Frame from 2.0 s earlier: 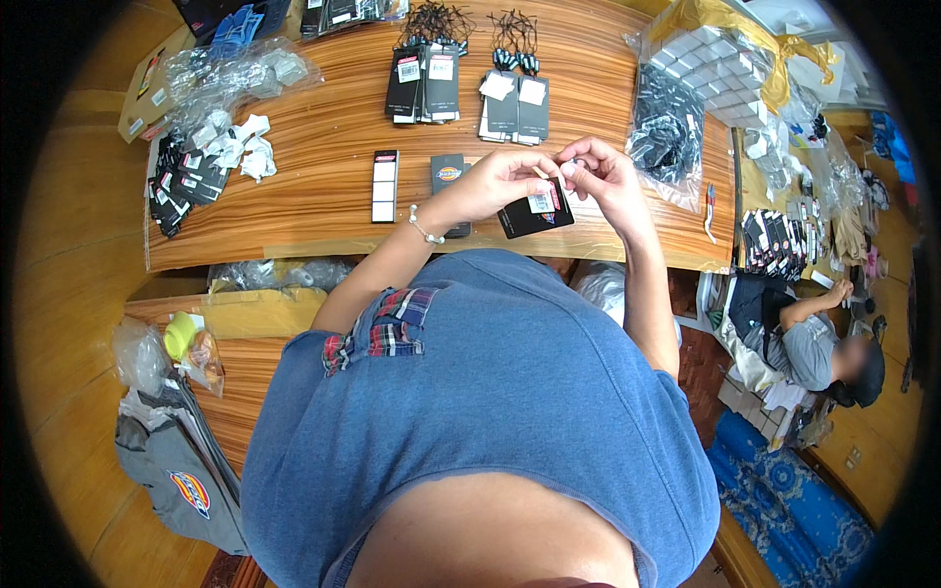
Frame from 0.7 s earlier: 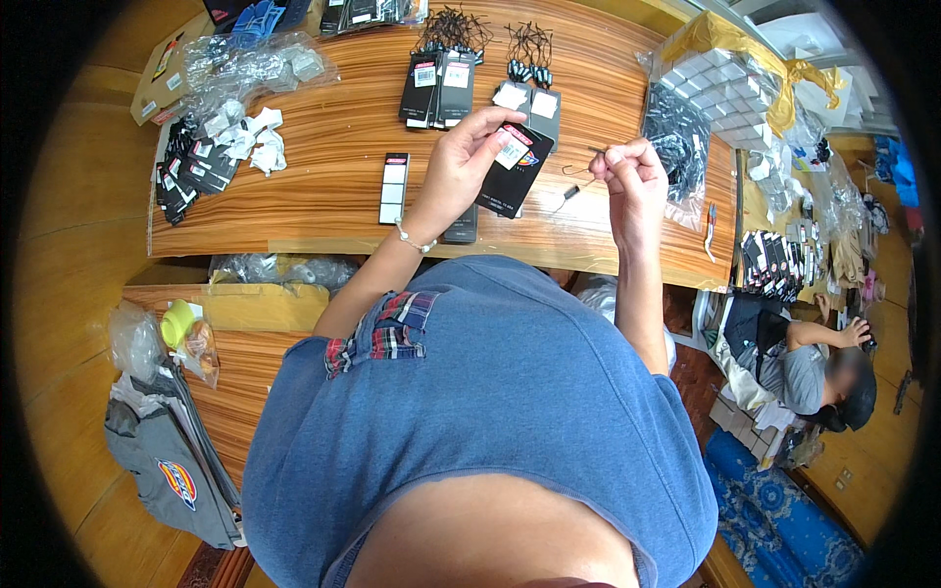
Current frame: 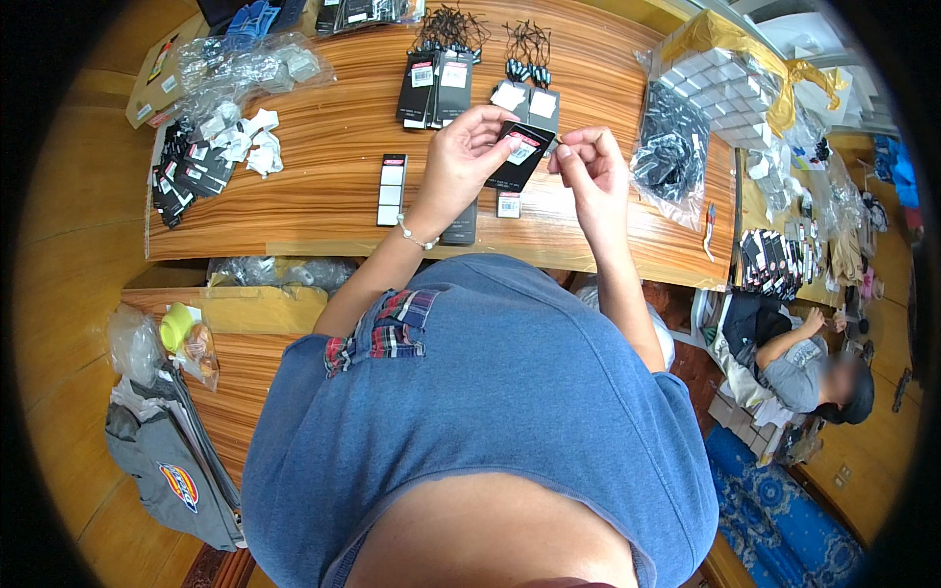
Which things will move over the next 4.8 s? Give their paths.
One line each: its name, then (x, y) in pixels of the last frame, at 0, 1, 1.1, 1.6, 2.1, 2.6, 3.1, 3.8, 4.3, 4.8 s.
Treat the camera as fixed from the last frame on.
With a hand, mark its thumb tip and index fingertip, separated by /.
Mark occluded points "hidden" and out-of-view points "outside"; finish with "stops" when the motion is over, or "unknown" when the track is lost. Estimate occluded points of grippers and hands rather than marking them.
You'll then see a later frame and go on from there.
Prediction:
black Dickies hang tag: (518, 157) (518, 173) (518, 173) (527, 150) (535, 145) (537, 160) (551, 174) (520, 174) (518, 187) (501, 197)
black string with seal: (559, 143) hidden hidden hidden hidden hidden (562, 183) (532, 184) (521, 190) hidden
narrow white label tag: (391, 190) (391, 190) (391, 190) (391, 190) (391, 190) (391, 190) (390, 194) (412, 173) (498, 149) (506, 150)
left hand: (519, 144)/(516, 120) (530, 150)/(528, 136) (531, 151)/(529, 136) (527, 156)/(534, 141) (521, 164)/(535, 151) (520, 172)/(538, 165) (420, 168)/(417, 127) (406, 163)/(395, 138) (498, 160)/(504, 133) (505, 165)/(512, 139)
right hand: (562, 148)/(566, 141) (543, 152)/(554, 143) (543, 152)/(554, 144) (544, 152)/(552, 146) (547, 155)/(548, 142) (569, 137)/(563, 137) (618, 126)/(613, 120) (527, 155)/(527, 139) (527, 147)/(539, 137) (534, 148)/(546, 136)

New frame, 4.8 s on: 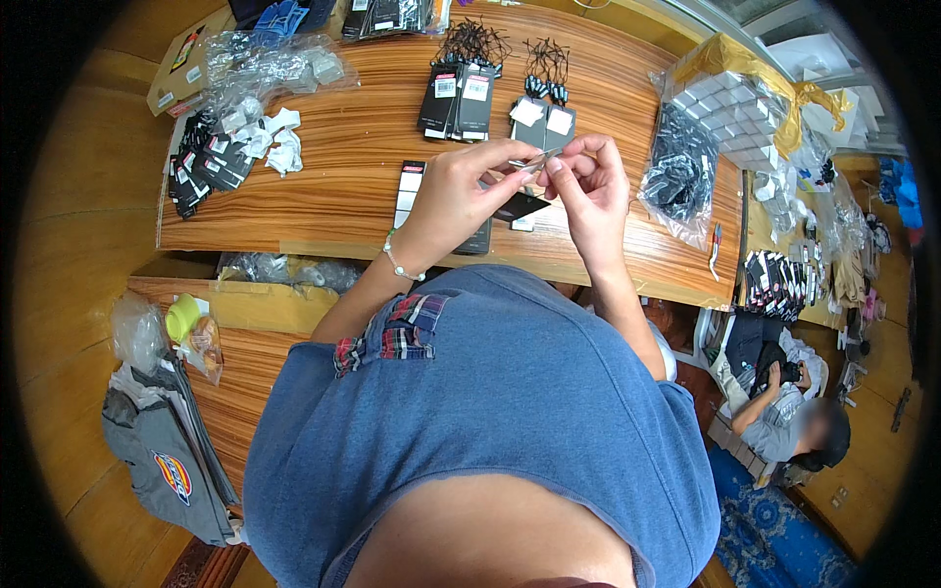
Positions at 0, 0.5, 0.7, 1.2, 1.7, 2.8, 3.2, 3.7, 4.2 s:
black string with seal: hidden hidden hidden hidden hidden (556, 160) (541, 164) (539, 161) (531, 166)
narrow white label tag: (529, 162) (530, 172) (534, 177) (550, 169) (547, 164) hidden hidden hidden hidden
left hand: (525, 177)/(534, 152) (529, 181)/(535, 165) (531, 181)/(538, 165) (530, 181)/(542, 167) (525, 180)/(541, 172) (512, 171)/(512, 174) (527, 172)/(523, 155) (529, 155)/(536, 147) (523, 152)/(534, 157)
right hand: (553, 162)/(565, 151) (550, 164)/(561, 147) (552, 165)/(563, 151) (555, 166)/(565, 153) (551, 168)/(554, 145) (646, 134)/(632, 130) (599, 149)/(588, 132) (554, 172)/(562, 156) (540, 176)/(549, 165)

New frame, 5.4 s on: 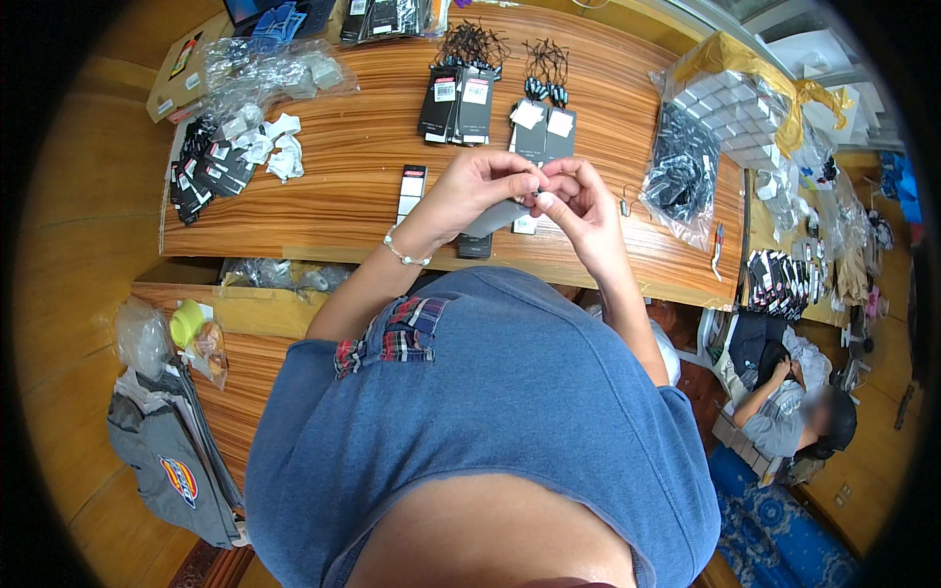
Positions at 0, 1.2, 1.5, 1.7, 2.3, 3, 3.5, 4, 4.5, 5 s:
black Dickies hang tag: (494, 219) (578, 182) (564, 153) (559, 143) stops
small barcode tag: hidden (582, 164) (567, 135) (561, 127) stops
black string with seal: (538, 188) (618, 144) (595, 108) (585, 90) (557, 88) (562, 91) hidden hidden hidden hidden
black Dickies hang tag: (473, 243) (473, 243) (473, 243) (473, 243) (473, 243) (473, 243) (477, 217) (482, 221) (523, 231) (526, 242)
left hand: (535, 182)/(545, 178) (575, 161)/(581, 138) (563, 136)/(564, 117) (557, 130)/(559, 113) (550, 141)/(537, 114) (474, 198)/(455, 165) (474, 210)/(470, 174) (484, 201)/(488, 187) (522, 214)/(528, 198) (523, 225)/(529, 207)
right hand: (539, 192)/(543, 176) (632, 140)/(617, 138) (610, 96)/(596, 101) (601, 69)/(591, 71) (558, 53)/(551, 57) (573, 57)/(573, 53) (529, 223)/(534, 201) (533, 215)/(539, 210) (625, 213)/(627, 215) (651, 216)/(656, 216)

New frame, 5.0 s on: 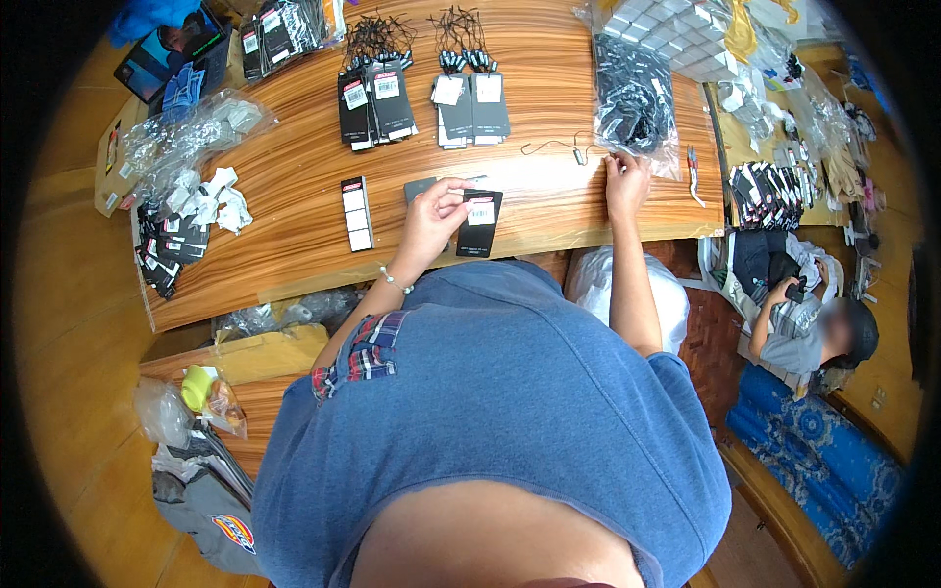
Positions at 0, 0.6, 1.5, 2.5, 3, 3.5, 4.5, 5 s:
black Dickies hang tag: (479, 223) (486, 215) (485, 180) (484, 180) (493, 172) (504, 162) (480, 154) (494, 170)
small barcode tag: (481, 210) (487, 202) (486, 171) (487, 171) hidden hidden hidden hidden
black string with seal: (578, 153) (581, 156) hidden hidden hidden hidden hidden (499, 185)
left hand: (472, 207)/(473, 186) (477, 198)/(478, 178) (481, 166)/(479, 149) (486, 171)/(488, 157) (490, 172)/(495, 158) (488, 169)/(493, 156) (463, 171)/(475, 160) (382, 184)/(374, 152)
right hand: (613, 157)/(619, 156) (618, 151)/(611, 148) (504, 174)/(510, 177) (505, 168)/(501, 177) (507, 166)/(500, 173) (506, 165)/(514, 152) (494, 152)/(493, 156) (524, 116)/(510, 112)

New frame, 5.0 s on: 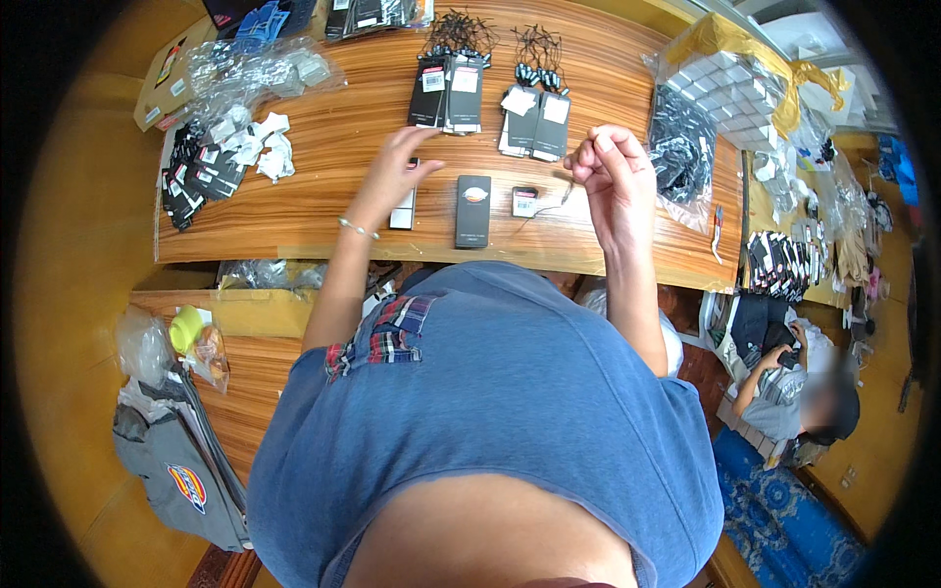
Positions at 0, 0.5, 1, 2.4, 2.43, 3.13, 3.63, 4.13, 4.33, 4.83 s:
black Dickies hang tag: (565, 179) (542, 178) (519, 181) (532, 204) (532, 209) (503, 191) (497, 192) (512, 189) (509, 186) (497, 200)
black string with seal: (566, 194) (546, 196) hidden (542, 147) (538, 155) (527, 156) (508, 154) (515, 152) (515, 160) (521, 173)
narrow white label tag: (403, 200) (402, 190) (504, 170) hidden hidden hidden hidden hidden hidden hidden
left hand: (440, 170)/(440, 138) (403, 173)/(401, 147) (506, 162)/(507, 141) (504, 166)/(499, 162) (505, 169)/(500, 165) (514, 169)/(498, 155) (512, 170)/(505, 150) (519, 166)/(514, 147) (514, 171)/(514, 154) (514, 177)/(520, 159)
right hand: (605, 139)/(592, 132) (580, 156)/(574, 139) (530, 156)/(540, 141) (619, 128)/(609, 125) (617, 134)/(606, 129) (616, 109)/(605, 106) (550, 151)/(542, 138) (538, 154)/(544, 146) (529, 161)/(538, 152) (527, 181)/(520, 170)

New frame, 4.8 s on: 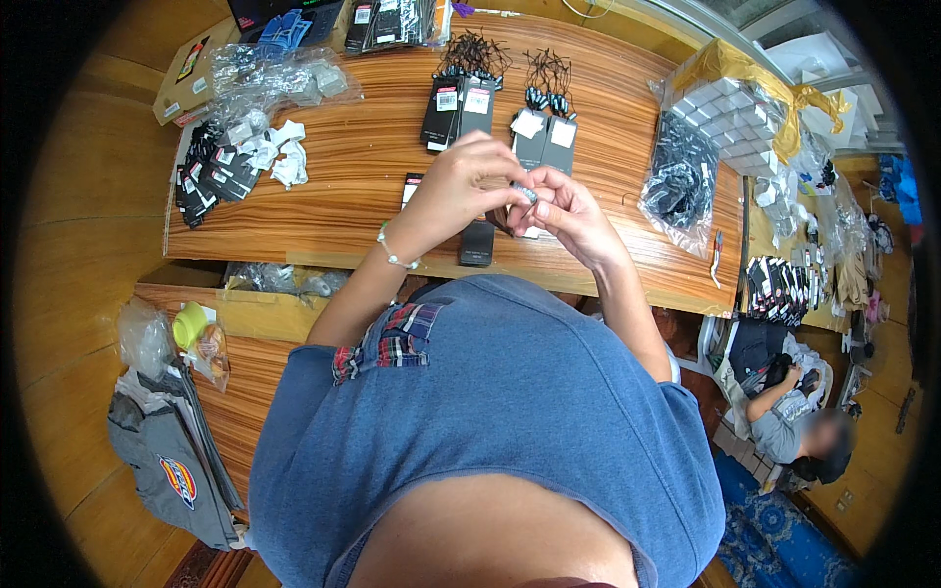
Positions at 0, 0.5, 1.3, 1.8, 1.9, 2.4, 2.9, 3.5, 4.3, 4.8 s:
black Dickies hang tag: (501, 219) (536, 218) (522, 151) (530, 137) stops
small barcode tag: hidden (544, 201) (527, 131) (532, 121) stops
black string with seal: (526, 194) (580, 151) (537, 96) (537, 96) (537, 96) hidden hidden hidden hidden hidden
black Dickies hang tag: (476, 240) (476, 240) (476, 240) (476, 240) (476, 240) (476, 240) (481, 228) (484, 225) (495, 219) (488, 214)
small barcode tag: (528, 224) (528, 224) (528, 224) (528, 224) (528, 224) (528, 224) (528, 222) (519, 218) (498, 204) (491, 198)
bunch of black seal strings: hidden hidden hidden hidden hidden hidden (680, 188) (680, 188) (701, 197) (724, 190)
left hand: (519, 197)/(525, 180) (541, 196)/(549, 169) (526, 132)/(522, 115) (532, 143)/(530, 117) (531, 158)/(527, 131) (472, 212)/(463, 180) (473, 228)/(478, 188) (486, 212)/(491, 193) (487, 206)/(485, 182) (480, 200)/(478, 176)
right hand: (531, 201)/(525, 191) (588, 154)/(578, 156) (597, 38)/(588, 40) (555, 50)/(550, 56) (550, 56)/(546, 63) (585, 68)/(579, 66) (529, 225)/(532, 207) (516, 217)/(526, 192) (718, 193)/(720, 194) (761, 183)/(762, 178)

